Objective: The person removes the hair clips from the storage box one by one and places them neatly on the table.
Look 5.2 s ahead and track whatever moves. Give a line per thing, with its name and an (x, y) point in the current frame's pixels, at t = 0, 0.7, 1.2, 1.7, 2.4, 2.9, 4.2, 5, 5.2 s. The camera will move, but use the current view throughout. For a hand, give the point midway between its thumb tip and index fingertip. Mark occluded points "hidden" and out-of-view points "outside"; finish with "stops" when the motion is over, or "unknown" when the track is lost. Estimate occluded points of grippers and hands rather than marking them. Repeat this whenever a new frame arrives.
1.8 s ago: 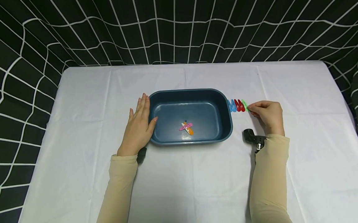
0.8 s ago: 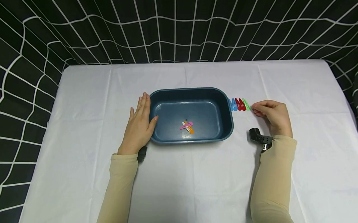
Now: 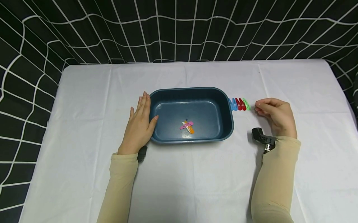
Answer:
right hand: (256, 104) (256, 99) (235, 99) (208, 103) (194, 118) (196, 121) stops

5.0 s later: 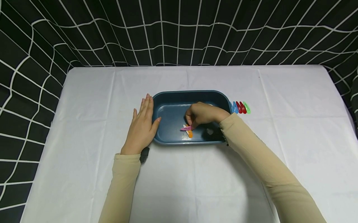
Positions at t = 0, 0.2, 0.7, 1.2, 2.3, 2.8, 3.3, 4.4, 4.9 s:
pink hair clip: (187, 128) (186, 127) (185, 124) (185, 118) (200, 109) (204, 107) (211, 104) (234, 97) (243, 97)
right hand: (198, 126) (197, 126) (197, 124) (196, 119) (209, 111) (213, 110) (218, 107) (237, 101) (246, 101)

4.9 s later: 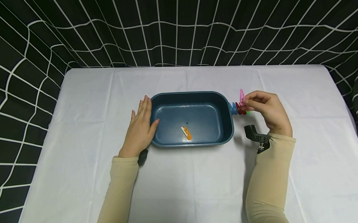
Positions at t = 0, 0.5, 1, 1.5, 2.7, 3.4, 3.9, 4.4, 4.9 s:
pink hair clip: (242, 98) (249, 99) (253, 102) (253, 106) (251, 108) stops
right hand: (245, 102) (252, 103) (255, 104) (256, 108) (254, 111) (255, 111) (255, 111) (256, 110) (258, 105)

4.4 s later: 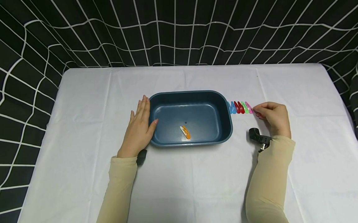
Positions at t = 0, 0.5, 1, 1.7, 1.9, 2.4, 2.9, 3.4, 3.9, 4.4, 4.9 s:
right hand: (255, 109) (256, 105) (248, 101) (230, 105) (226, 107) (216, 112) (207, 117) (202, 121) (196, 122) (195, 128) (195, 129)

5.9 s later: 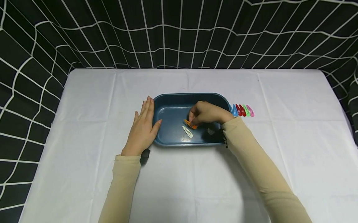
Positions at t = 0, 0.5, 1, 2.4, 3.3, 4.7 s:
orange hair clip: (190, 124) (194, 120) (200, 118) (205, 117) (211, 113) (236, 105)
right hand: (198, 122) (202, 119) (208, 118) (213, 118) (217, 114) (239, 107)

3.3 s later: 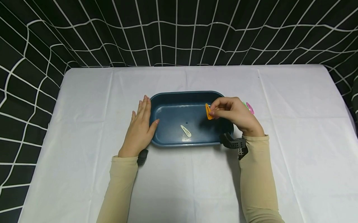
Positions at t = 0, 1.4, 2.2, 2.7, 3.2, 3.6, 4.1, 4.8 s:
orange hair clip: (209, 111) (234, 104) (247, 102) (255, 101) (259, 102) (259, 104) (257, 109) (256, 109)
right hand: (216, 113) (238, 106) (250, 104) (256, 103) (261, 104) (261, 105) (259, 109) (257, 109)

